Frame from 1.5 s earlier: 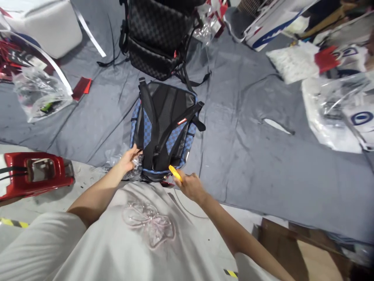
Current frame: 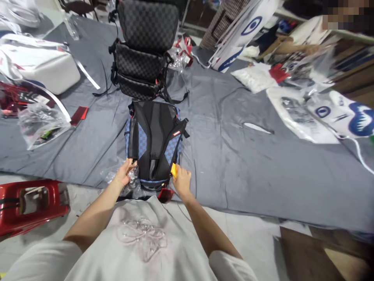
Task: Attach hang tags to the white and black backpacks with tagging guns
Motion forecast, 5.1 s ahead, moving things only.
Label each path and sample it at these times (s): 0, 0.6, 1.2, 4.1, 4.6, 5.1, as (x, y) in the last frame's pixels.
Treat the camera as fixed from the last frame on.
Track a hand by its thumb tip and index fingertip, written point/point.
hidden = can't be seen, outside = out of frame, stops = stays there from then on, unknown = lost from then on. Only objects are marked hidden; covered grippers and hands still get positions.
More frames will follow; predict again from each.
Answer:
blue checkered shark backpack: (154, 144) (155, 144) (155, 143) (117, 142) (125, 141) (130, 144)
yellow gun tool with metal nozzle: (174, 170) (178, 179) (183, 218) hidden hidden hidden
clear plastic bag: (129, 180) (129, 179) (127, 179) (78, 138) (111, 119) (112, 117)
left hand: (131, 157)/(136, 158) (128, 157)/(137, 157) (136, 165)/(136, 159) (115, 140)/(111, 142) (125, 127)/(127, 130) (116, 125)/(121, 128)
right hand: (175, 175)/(176, 166) (179, 184)/(179, 176) (180, 221)/(179, 210) unknown

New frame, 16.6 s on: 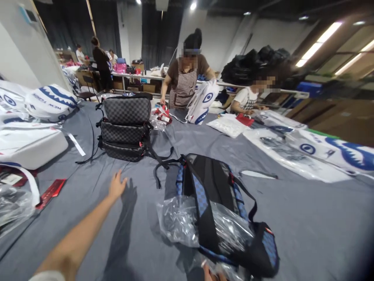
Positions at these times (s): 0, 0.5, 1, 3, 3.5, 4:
blue checkered shark backpack: (216, 211) (231, 183) (242, 163) (242, 142) stops
clear plastic bag: (202, 225) (218, 191) (230, 167) (229, 145) stops
clear plastic bag: (225, 270) (235, 223) (241, 192) (245, 168) stops
stack of black checkered backpacks: (126, 127) (126, 127) (126, 127) (104, 163) (154, 187) (179, 172)
left hand: (127, 178)/(123, 171) (135, 175)/(135, 167) (130, 183)/(127, 175) (110, 127)/(108, 127) (182, 179)/(181, 172) (211, 150)/(212, 140)

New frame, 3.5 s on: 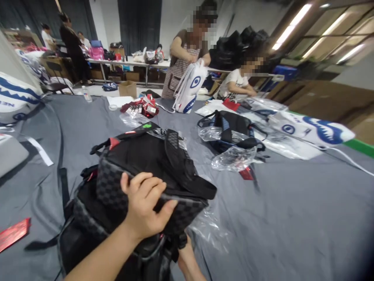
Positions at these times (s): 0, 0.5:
stack of black checkered backpacks: (137, 203) (170, 174)
left hand: (171, 198)/(169, 188) (204, 147)/(204, 134)
right hand: (172, 227)/(170, 225) (171, 232)/(172, 216)

